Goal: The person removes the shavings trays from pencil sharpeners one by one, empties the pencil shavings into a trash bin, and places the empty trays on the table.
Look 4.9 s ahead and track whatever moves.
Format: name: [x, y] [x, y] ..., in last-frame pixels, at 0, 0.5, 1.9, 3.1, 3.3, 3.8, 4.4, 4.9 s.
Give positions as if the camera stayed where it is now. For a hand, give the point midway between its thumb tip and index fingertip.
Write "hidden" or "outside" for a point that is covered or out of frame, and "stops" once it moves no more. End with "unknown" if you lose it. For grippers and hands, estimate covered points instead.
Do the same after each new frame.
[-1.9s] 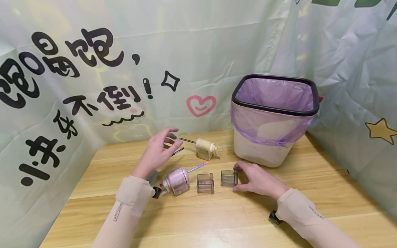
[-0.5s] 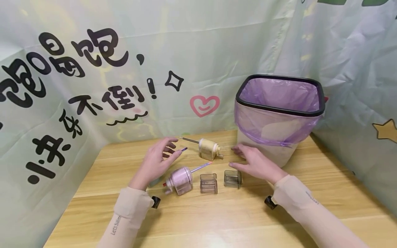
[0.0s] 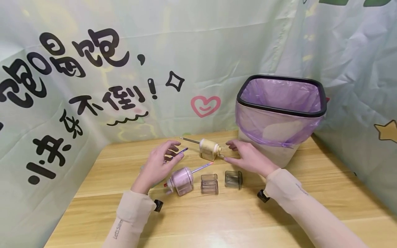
yellow pencil sharpener with black pencil: [209, 149] [209, 149] [208, 148] [213, 143] [214, 141] [218, 140] [223, 144] [229, 148]
clear yellowish shavings tray: [207, 156] [207, 156] [206, 155] [210, 152] [211, 150] [213, 149] [216, 153] [221, 159]
left hand: [186, 150] [186, 152] [186, 151] [186, 151] [186, 152] [188, 152] [191, 154] [194, 156]
right hand: [229, 151] [223, 149] [213, 148] [216, 143] [218, 142] [223, 141] [227, 144] [235, 149]

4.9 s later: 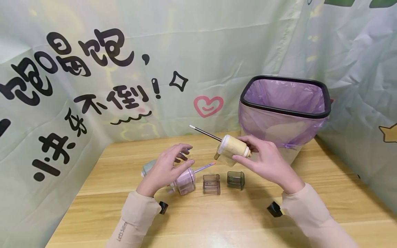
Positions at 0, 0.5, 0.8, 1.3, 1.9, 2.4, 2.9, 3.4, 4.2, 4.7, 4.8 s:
yellow pencil sharpener with black pencil: [233, 148] [240, 157] [243, 162] [246, 166] [242, 170] [237, 173] stops
clear yellowish shavings tray: [225, 158] [231, 168] [233, 174] [237, 179] [233, 183] [231, 185] stops
left hand: [196, 155] [202, 159] [206, 162] [215, 167] [223, 171] [227, 175] [227, 179] [224, 181] stops
right hand: [237, 150] [245, 159] [246, 165] [251, 169] [246, 173] [241, 176] stops

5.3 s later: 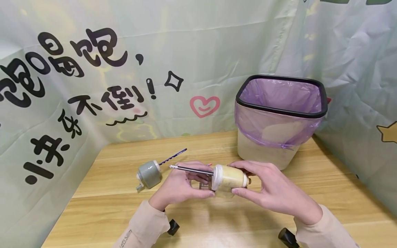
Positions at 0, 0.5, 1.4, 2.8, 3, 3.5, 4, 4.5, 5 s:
yellow pencil sharpener with black pencil: [230, 179] [231, 177] [231, 178] [233, 178] [233, 178] [233, 178] [235, 177] [250, 163] [259, 157]
clear yellowish shavings tray: [223, 191] [224, 190] [223, 189] [221, 189] [221, 188] [220, 186] [218, 184] [212, 173] [210, 171]
left hand: [218, 184] [218, 182] [218, 183] [217, 182] [217, 182] [217, 182] [216, 181] [207, 172] [205, 171]
right hand: [234, 181] [234, 180] [235, 180] [236, 180] [236, 180] [237, 179] [239, 178] [255, 166] [264, 157]

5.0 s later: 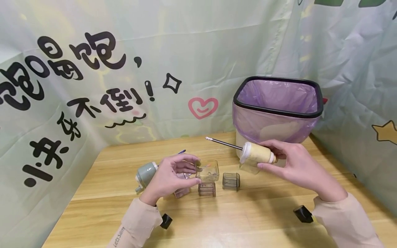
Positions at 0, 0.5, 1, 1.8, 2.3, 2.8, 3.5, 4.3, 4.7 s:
yellow pencil sharpener with black pencil: [256, 156] [262, 158] [262, 170] [261, 175] [264, 177] stops
clear yellowish shavings tray: [208, 172] [207, 170] [205, 168] [202, 165] [202, 165] [201, 163] [200, 152] [210, 119] [216, 106]
left hand: [203, 172] [202, 171] [200, 170] [198, 168] [198, 167] [196, 165] [194, 154] [205, 118] [212, 105]
right hand: [261, 157] [267, 160] [268, 171] [269, 177] [272, 181] [276, 174] [306, 143] [323, 106] [322, 108]

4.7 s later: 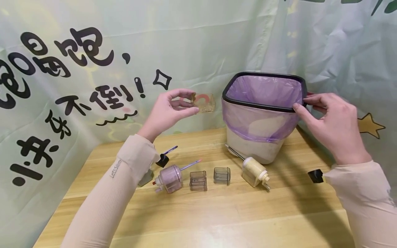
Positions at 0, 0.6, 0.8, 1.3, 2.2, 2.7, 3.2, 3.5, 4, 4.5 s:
clear yellowish shavings tray: [204, 103] [221, 86] [226, 83] [233, 83] [238, 84] [242, 87] [242, 90] stops
left hand: [201, 102] [220, 84] [226, 82] [234, 81] [242, 83] [246, 85] stops

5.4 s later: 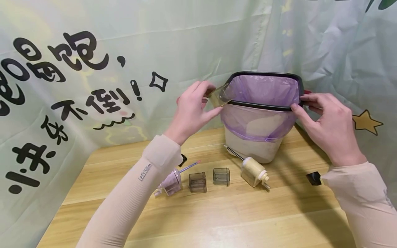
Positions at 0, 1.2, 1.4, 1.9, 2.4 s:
clear yellowish shavings tray: [220, 96] [226, 167] [230, 174] [232, 181] [234, 187]
left hand: [222, 98] [228, 171] [230, 178] [231, 187] [233, 193]
right hand: [302, 101] [302, 114] [301, 116] [297, 122] [297, 121]

